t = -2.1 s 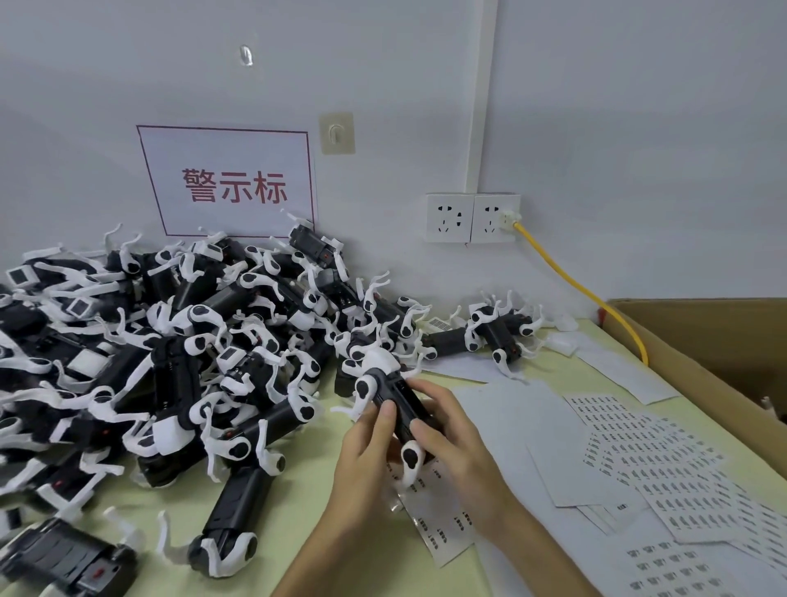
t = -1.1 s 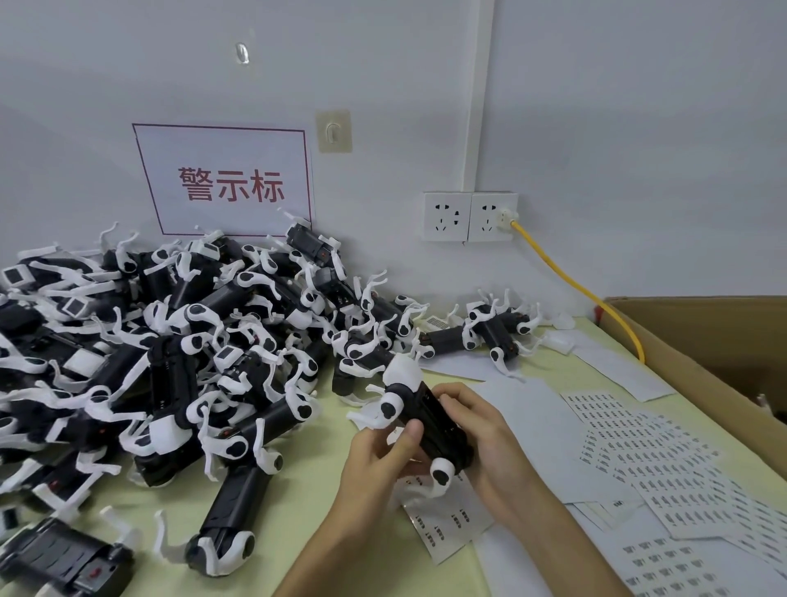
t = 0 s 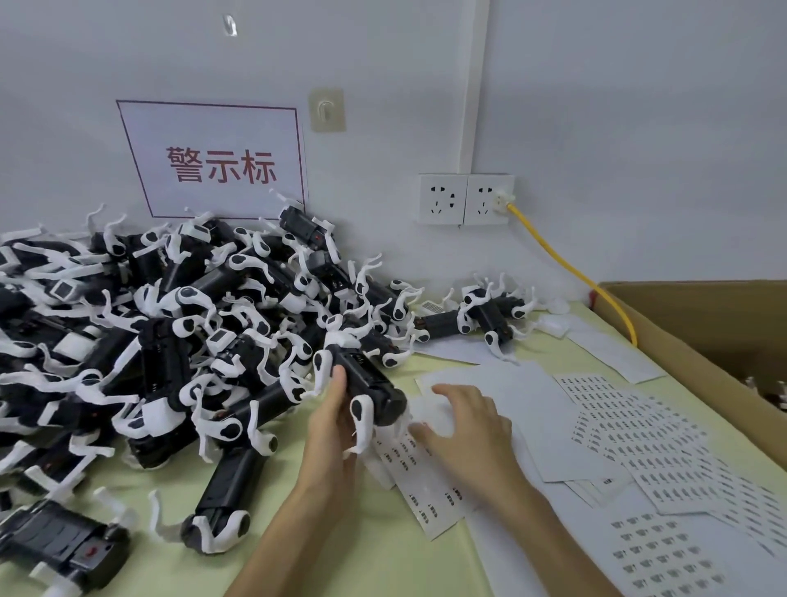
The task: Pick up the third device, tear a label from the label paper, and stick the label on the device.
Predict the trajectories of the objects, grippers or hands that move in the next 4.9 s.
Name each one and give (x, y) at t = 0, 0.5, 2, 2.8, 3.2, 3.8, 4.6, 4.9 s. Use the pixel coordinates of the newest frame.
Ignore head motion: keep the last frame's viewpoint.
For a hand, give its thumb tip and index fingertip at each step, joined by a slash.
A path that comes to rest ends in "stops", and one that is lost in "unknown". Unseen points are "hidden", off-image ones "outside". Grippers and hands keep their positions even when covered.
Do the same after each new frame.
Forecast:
black and white robot dog toy: (363, 384) (351, 383) (387, 399) (392, 398) stops
white label sheet: (424, 482) (421, 462) (418, 491) (442, 496) (437, 487) stops
left hand: (346, 368)/(370, 357) (338, 367)/(365, 369) (373, 377)/(409, 390) (391, 383)/(414, 389) (383, 380)/(417, 390) (383, 383)/(413, 401) (380, 379)/(413, 390) (383, 381)/(415, 394)
right hand: (411, 422)/(427, 387) (405, 439)/(418, 382) (416, 397)/(424, 387) (425, 391)/(425, 392) (424, 390)/(426, 395) (440, 380)/(437, 389) (426, 385)/(428, 395) (444, 375)/(441, 382)

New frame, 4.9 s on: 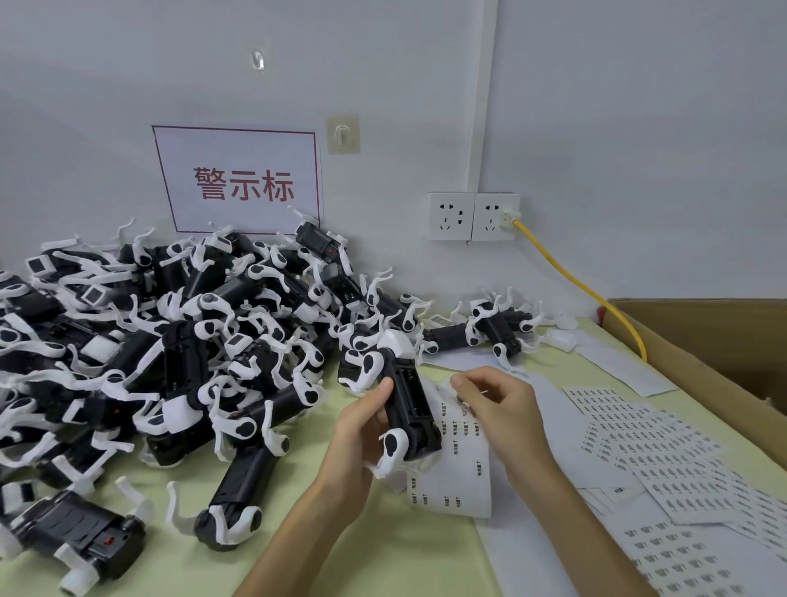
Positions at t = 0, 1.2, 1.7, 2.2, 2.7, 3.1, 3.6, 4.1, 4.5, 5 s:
black and white robot dog toy: (407, 400) (393, 389) (409, 400) (412, 407) (361, 364) (365, 363) (360, 365) (357, 367) (351, 371) (348, 374)
white label sheet: (450, 454) (428, 438) stops
left hand: (393, 381)/(424, 395) (381, 374)/(423, 383) (404, 384)/(422, 394) (409, 393)/(419, 392) (366, 374)/(381, 373) (375, 376)/(389, 375) (378, 377)/(373, 377) (375, 378)/(366, 383) (369, 380)/(357, 390) (358, 380)/(352, 399)
right hand: (453, 379)/(450, 385) (444, 380)/(434, 377) (431, 392)/(430, 398) (442, 389)/(445, 396) (425, 393)/(396, 368) (396, 412)/(373, 377) (393, 414)/(372, 380) (391, 417)/(367, 384) (388, 418)/(364, 387) (390, 420)/(359, 391)

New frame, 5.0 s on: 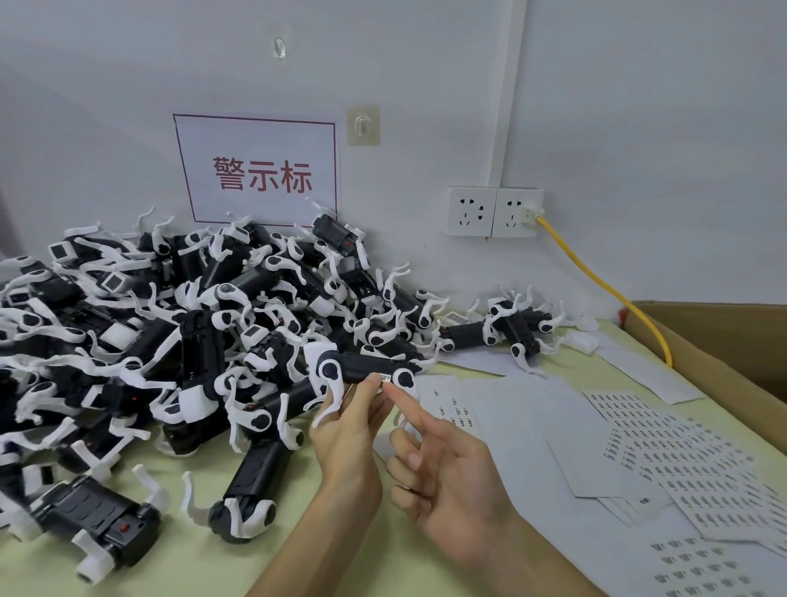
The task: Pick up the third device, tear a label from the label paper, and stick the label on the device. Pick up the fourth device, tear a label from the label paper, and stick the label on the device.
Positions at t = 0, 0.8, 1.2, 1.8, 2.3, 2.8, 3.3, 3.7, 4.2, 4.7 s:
black and white robot dog toy: (365, 369) (359, 360) (372, 360) (383, 360) (400, 378) (724, 332) hidden hidden hidden hidden
black and white robot dog toy: (275, 356) (275, 356) (275, 356) (275, 356) (275, 356) (275, 356) (277, 356) (289, 361) (331, 352) (403, 363)
left hand: (375, 376)/(369, 395) (372, 367)/(369, 375) (390, 368)/(390, 387) (411, 368)/(409, 370) (413, 385)/(428, 385) (325, 375)/(297, 364) (328, 374)/(294, 362) (332, 376)/(325, 369) (342, 353)/(347, 370) (362, 363)/(365, 373)
right hand: (409, 418)/(377, 388) (461, 386)/(434, 353) (452, 385)/(433, 365) (405, 408)/(419, 364) (415, 414)/(426, 380) (683, 365)/(661, 352) (571, 360)/(553, 353) (548, 360)/(536, 361) (474, 385)/(463, 387) (416, 413)/(438, 365)

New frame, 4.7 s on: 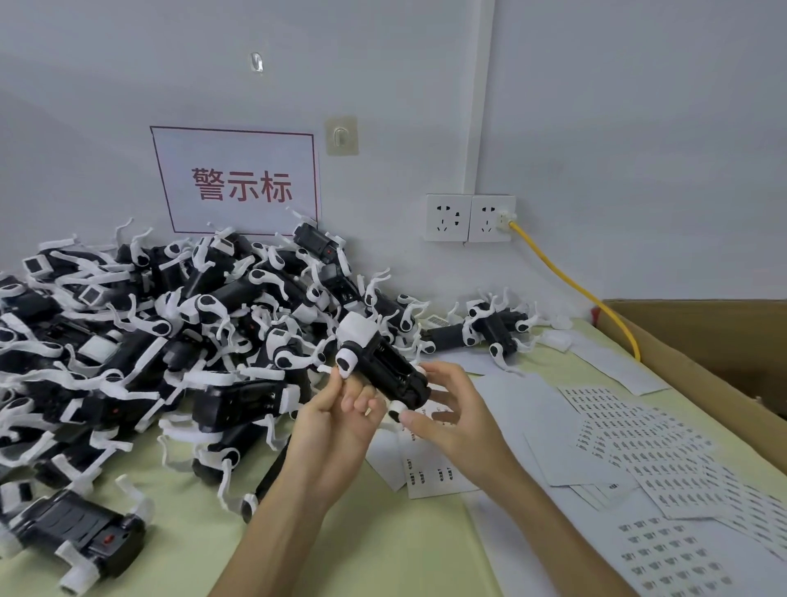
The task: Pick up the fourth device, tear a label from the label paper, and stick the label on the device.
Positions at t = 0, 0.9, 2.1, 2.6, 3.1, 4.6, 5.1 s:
black and white robot dog toy: (381, 364) (398, 366) (414, 402) (360, 369) (360, 370) (400, 392) (407, 401)
left hand: (344, 366)/(346, 376) (377, 374)/(392, 378) (400, 402)/(420, 392) (349, 363)/(375, 363) (351, 368)/(369, 378) (393, 374)/(425, 384) (404, 386)/(446, 396)
right hand: (396, 412)/(417, 366) (435, 376)/(420, 375) (423, 376)/(417, 391) (412, 423)/(434, 393) (423, 441)/(442, 384) (419, 404)/(420, 399) (422, 405)/(419, 407)

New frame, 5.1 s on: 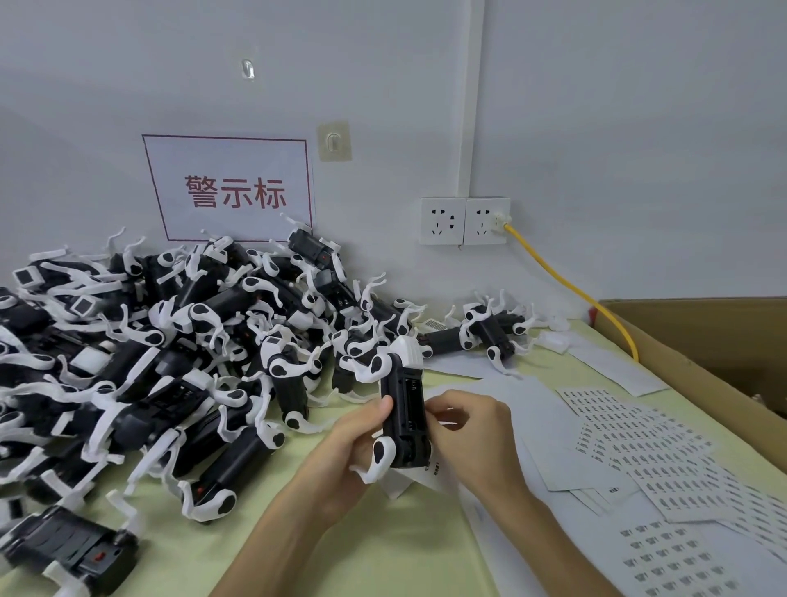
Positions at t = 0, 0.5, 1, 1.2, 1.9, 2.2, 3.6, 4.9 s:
black and white robot dog toy: (402, 409) (403, 410) (401, 408) (400, 407) (399, 407) (367, 388) (334, 371) (330, 362)
white label sheet: (428, 455) (430, 458) (426, 460) (424, 461) (422, 456) (405, 441) (392, 448) (377, 436)
left hand: (400, 392)/(443, 402) (396, 398)/(427, 413) (391, 394)/(423, 410) (390, 392)/(421, 406) (395, 391)/(418, 401) (360, 378)/(386, 383) (329, 358)/(363, 351) (340, 373)/(339, 378)
right hand: (418, 411)/(416, 413) (417, 414)/(412, 412) (425, 411)/(415, 417) (424, 410)/(414, 421) (444, 400)/(431, 406) (451, 395)/(438, 401) (409, 404)/(400, 403) (435, 386)/(403, 362)

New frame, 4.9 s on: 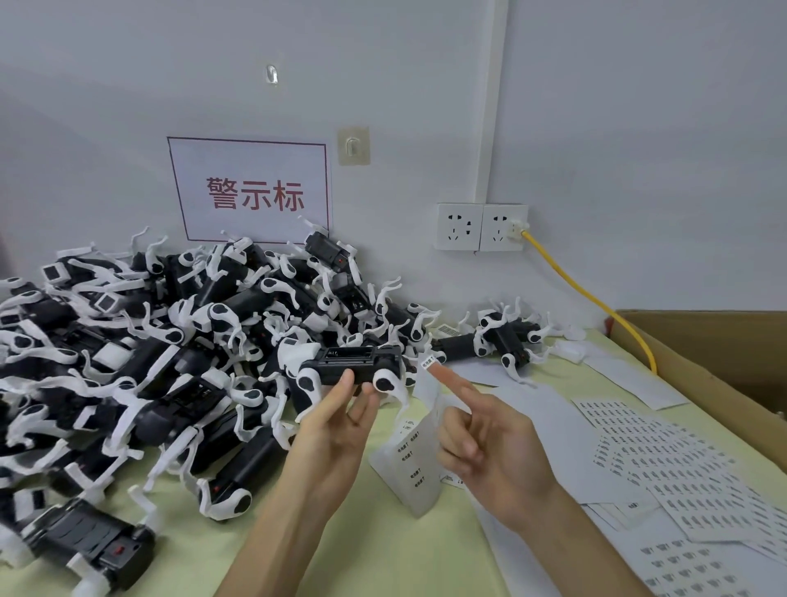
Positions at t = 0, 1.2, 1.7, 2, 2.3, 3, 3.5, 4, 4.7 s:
black and white robot dog toy: (348, 366) (365, 373) (364, 375) (361, 375) (360, 377) (356, 377) (345, 373) (354, 372) (368, 373)
left hand: (358, 376)/(357, 382) (390, 382)/(422, 390) (387, 384)/(410, 392) (386, 385)/(400, 398) (388, 386)/(392, 406) (379, 387)/(384, 393) (363, 376)/(361, 383) (363, 375)/(378, 377) (372, 375)/(385, 394)
right hand: (454, 393)/(422, 367) (407, 430)/(384, 384) (404, 430)/(382, 387) (402, 429)/(379, 388) (400, 432)/(376, 391) (398, 432)/(373, 396) (418, 420)/(390, 395) (474, 390)/(451, 374) (441, 399)/(421, 387)

